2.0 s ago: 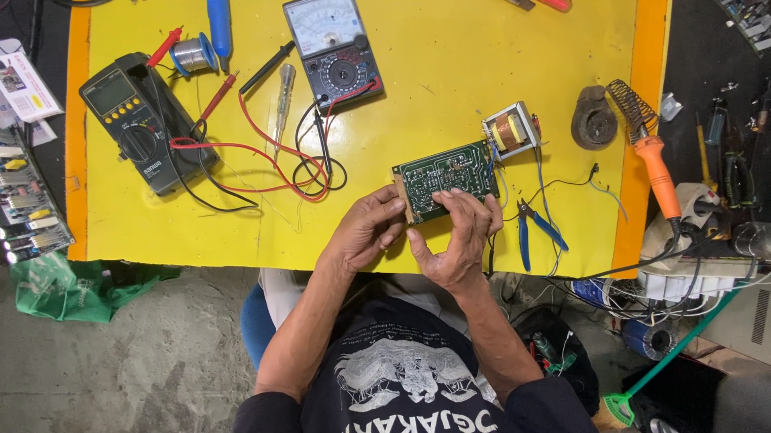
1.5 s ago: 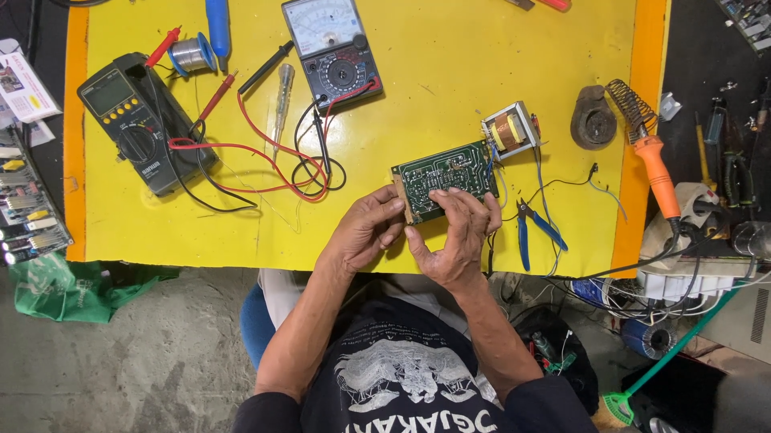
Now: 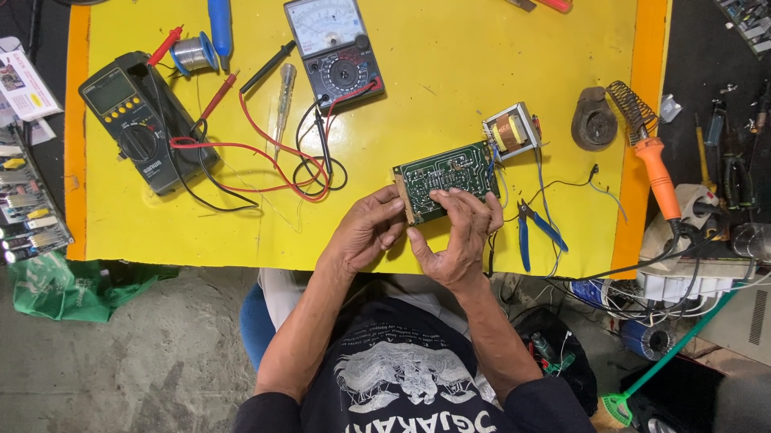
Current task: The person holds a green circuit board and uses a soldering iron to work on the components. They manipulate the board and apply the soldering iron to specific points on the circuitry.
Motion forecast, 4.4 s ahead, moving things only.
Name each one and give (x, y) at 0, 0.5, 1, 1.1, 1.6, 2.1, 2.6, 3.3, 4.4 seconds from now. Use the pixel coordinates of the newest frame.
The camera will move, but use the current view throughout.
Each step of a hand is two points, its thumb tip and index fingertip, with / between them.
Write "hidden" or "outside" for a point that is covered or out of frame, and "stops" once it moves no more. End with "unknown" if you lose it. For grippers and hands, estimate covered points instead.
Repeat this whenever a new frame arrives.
right hand: (408, 230)/(439, 193) (409, 232)/(441, 196) (407, 231)/(437, 194) (405, 235)/(434, 196) (399, 238)/(427, 200) (399, 236)/(429, 196) (398, 229)/(431, 190) (413, 237)/(448, 201) (459, 230)/(498, 206)

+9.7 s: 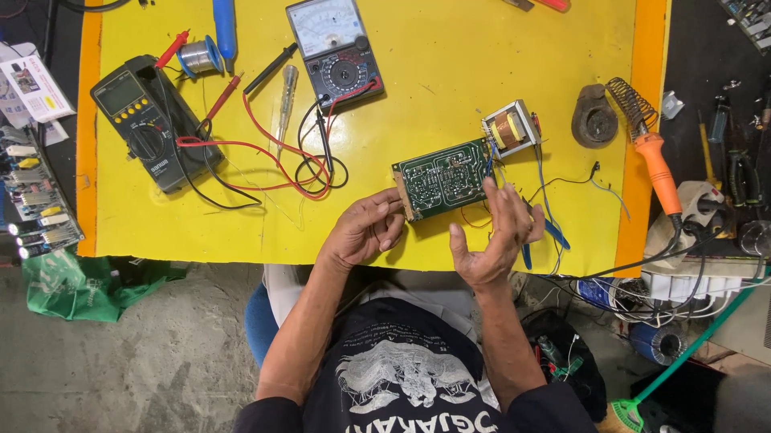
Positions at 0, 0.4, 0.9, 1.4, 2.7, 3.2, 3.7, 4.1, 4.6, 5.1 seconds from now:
right hand: (454, 225)/(495, 193) (479, 229)/(501, 216) (478, 219)/(500, 203) (471, 220)/(494, 202) (457, 216)/(482, 192) (470, 215)/(502, 193) (485, 228)/(503, 225) (490, 218)/(507, 204) (478, 215)/(492, 201) (476, 215)/(490, 201)

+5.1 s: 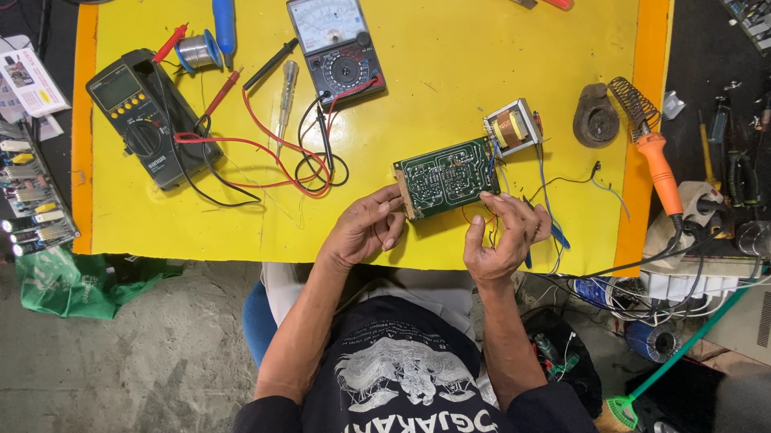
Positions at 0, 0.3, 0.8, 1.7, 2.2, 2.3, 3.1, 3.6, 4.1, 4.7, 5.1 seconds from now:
left hand: (388, 207)/(413, 184) (388, 207)/(414, 184) (388, 207)/(413, 186) (388, 207)/(414, 185) (387, 207)/(413, 185) (388, 207)/(413, 185) (389, 207)/(414, 185) (389, 206)/(414, 186) (390, 206)/(415, 185) (396, 201)/(422, 178) (403, 198)/(426, 177)
right hand: (478, 215)/(492, 201) (477, 215)/(493, 201) (481, 217)/(498, 201) (476, 216)/(491, 202) (476, 216)/(490, 201) (474, 215)/(490, 201) (474, 214)/(490, 200) (473, 215)/(490, 199) (474, 214)/(491, 200) (483, 244)/(503, 225) (518, 267)/(526, 255)

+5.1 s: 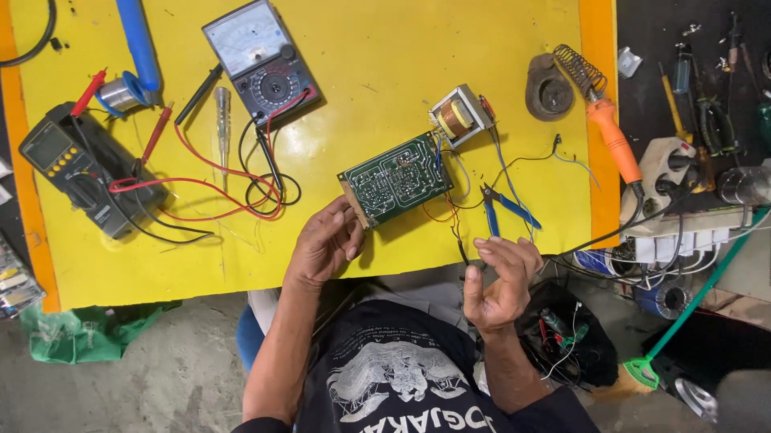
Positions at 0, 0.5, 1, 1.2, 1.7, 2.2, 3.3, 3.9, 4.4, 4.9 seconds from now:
left hand: (343, 215)/(367, 187) (355, 197)/(361, 203) (370, 193)/(369, 200) (370, 191)/(368, 201) (358, 189)/(363, 209) (349, 198)/(350, 214) (351, 204)/(365, 192) (352, 206)/(365, 197) (353, 209)/(360, 211) (353, 209)/(361, 209)
right hand: (471, 266)/(478, 252) (435, 278)/(437, 268) (431, 278)/(431, 268) (431, 279)/(430, 268) (428, 283)/(426, 271) (395, 300)/(391, 287) (371, 271)/(368, 263) (410, 292)/(407, 275) (725, 208)/(728, 195) (658, 186)/(679, 183)

